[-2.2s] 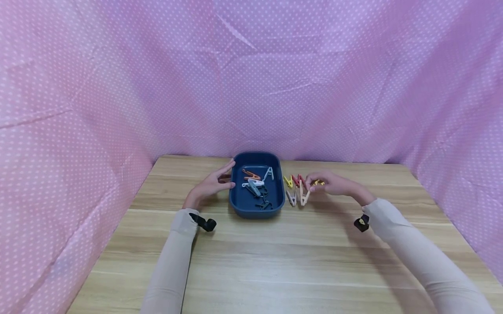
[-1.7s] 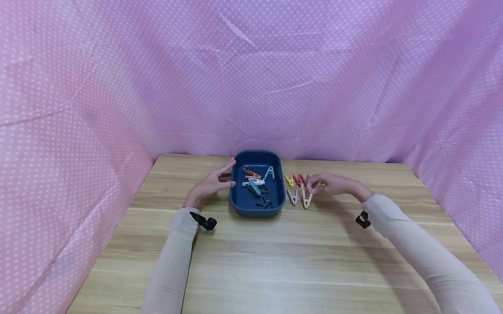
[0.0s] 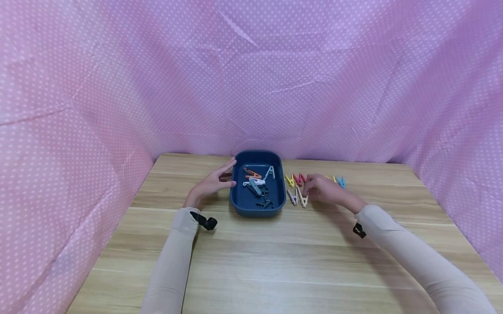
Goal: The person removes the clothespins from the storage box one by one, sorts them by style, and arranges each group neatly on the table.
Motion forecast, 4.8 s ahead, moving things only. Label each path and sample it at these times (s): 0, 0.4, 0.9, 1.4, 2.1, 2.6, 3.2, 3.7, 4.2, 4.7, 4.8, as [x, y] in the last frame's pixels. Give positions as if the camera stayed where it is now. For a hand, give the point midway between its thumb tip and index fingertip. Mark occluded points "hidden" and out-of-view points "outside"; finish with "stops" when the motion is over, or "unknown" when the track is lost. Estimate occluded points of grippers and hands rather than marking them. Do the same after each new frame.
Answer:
gray-blue clothespin: [255, 188] [255, 188] [255, 188] [255, 188] [255, 188] [255, 188] [255, 189] [255, 190] [248, 195] stops
right hand: [305, 198] [305, 196] [302, 191] [288, 183] [263, 191] [253, 190] [251, 190] [252, 190] [251, 190] [249, 196] [247, 198]

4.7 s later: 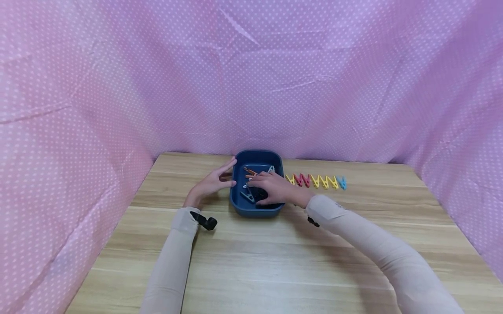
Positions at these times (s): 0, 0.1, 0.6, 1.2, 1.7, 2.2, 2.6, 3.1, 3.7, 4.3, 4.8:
gray-blue clothespin: [248, 194] [248, 194] [248, 194] [248, 194] [248, 195] [251, 194] [251, 193] [252, 190] [256, 187] [260, 188] [263, 188]
right hand: [249, 196] [247, 198] [245, 198] [248, 197] [244, 200] [251, 197] [250, 194] [252, 188] [257, 183] [260, 185] [264, 186]

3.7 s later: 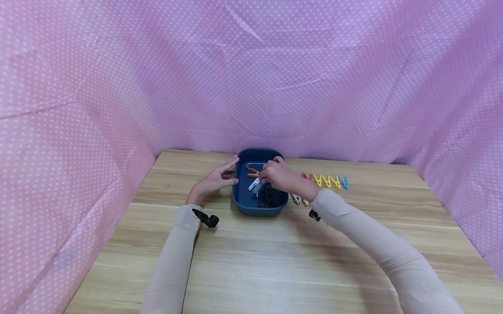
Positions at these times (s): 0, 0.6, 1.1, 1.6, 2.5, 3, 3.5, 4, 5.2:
gray-blue clothespin: [259, 186] [262, 187] [266, 187] [274, 184] [315, 184] [320, 193] [315, 196] [313, 196] [313, 201]
right hand: [259, 182] [263, 184] [267, 185] [276, 184] [319, 186] [325, 198] [318, 205] [313, 205] [276, 179]

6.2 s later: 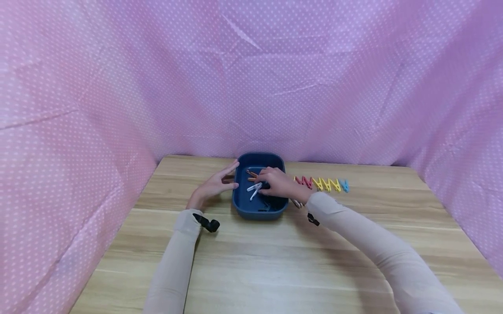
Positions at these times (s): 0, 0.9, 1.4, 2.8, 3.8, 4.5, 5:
white clothespin: [255, 188] [254, 189] [253, 187] [254, 198] [262, 184] [287, 182] [305, 188]
right hand: [255, 189] [254, 189] [254, 191] [255, 203] [263, 191] [289, 188] [308, 195]

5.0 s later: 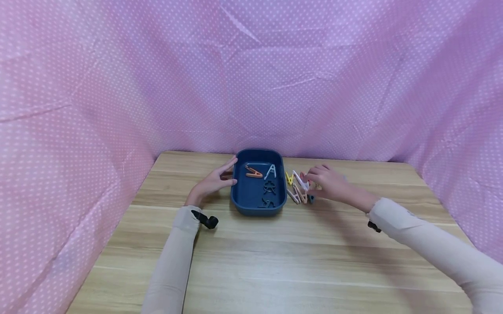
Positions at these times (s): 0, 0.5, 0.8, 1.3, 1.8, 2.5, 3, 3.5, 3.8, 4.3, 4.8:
white clothespin: [303, 181] [319, 189] [325, 192] [326, 196] [326, 196] [324, 195] [324, 198] [324, 198] [324, 198] [324, 198] hidden
right hand: [305, 188] [322, 196] [328, 199] [330, 204] [328, 203] [325, 201] [318, 193] [299, 184] [290, 175] [270, 173] [258, 176]

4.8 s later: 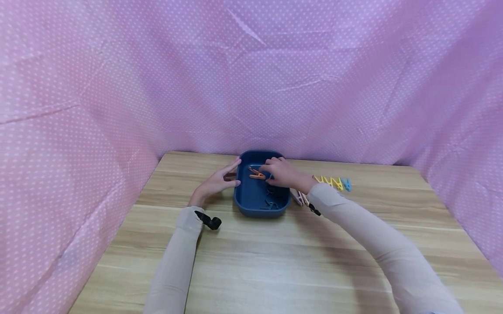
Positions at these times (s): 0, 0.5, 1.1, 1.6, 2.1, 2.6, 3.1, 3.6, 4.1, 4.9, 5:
orange clothespin: [258, 174] [258, 175] [257, 178] [258, 180] [260, 181] [260, 181] [261, 182] [260, 182] [259, 178] [277, 174] [281, 174]
right hand: [261, 178] [258, 179] [256, 185] [258, 187] [259, 187] [259, 188] [261, 189] [260, 189] [259, 186] [277, 181] [279, 181]

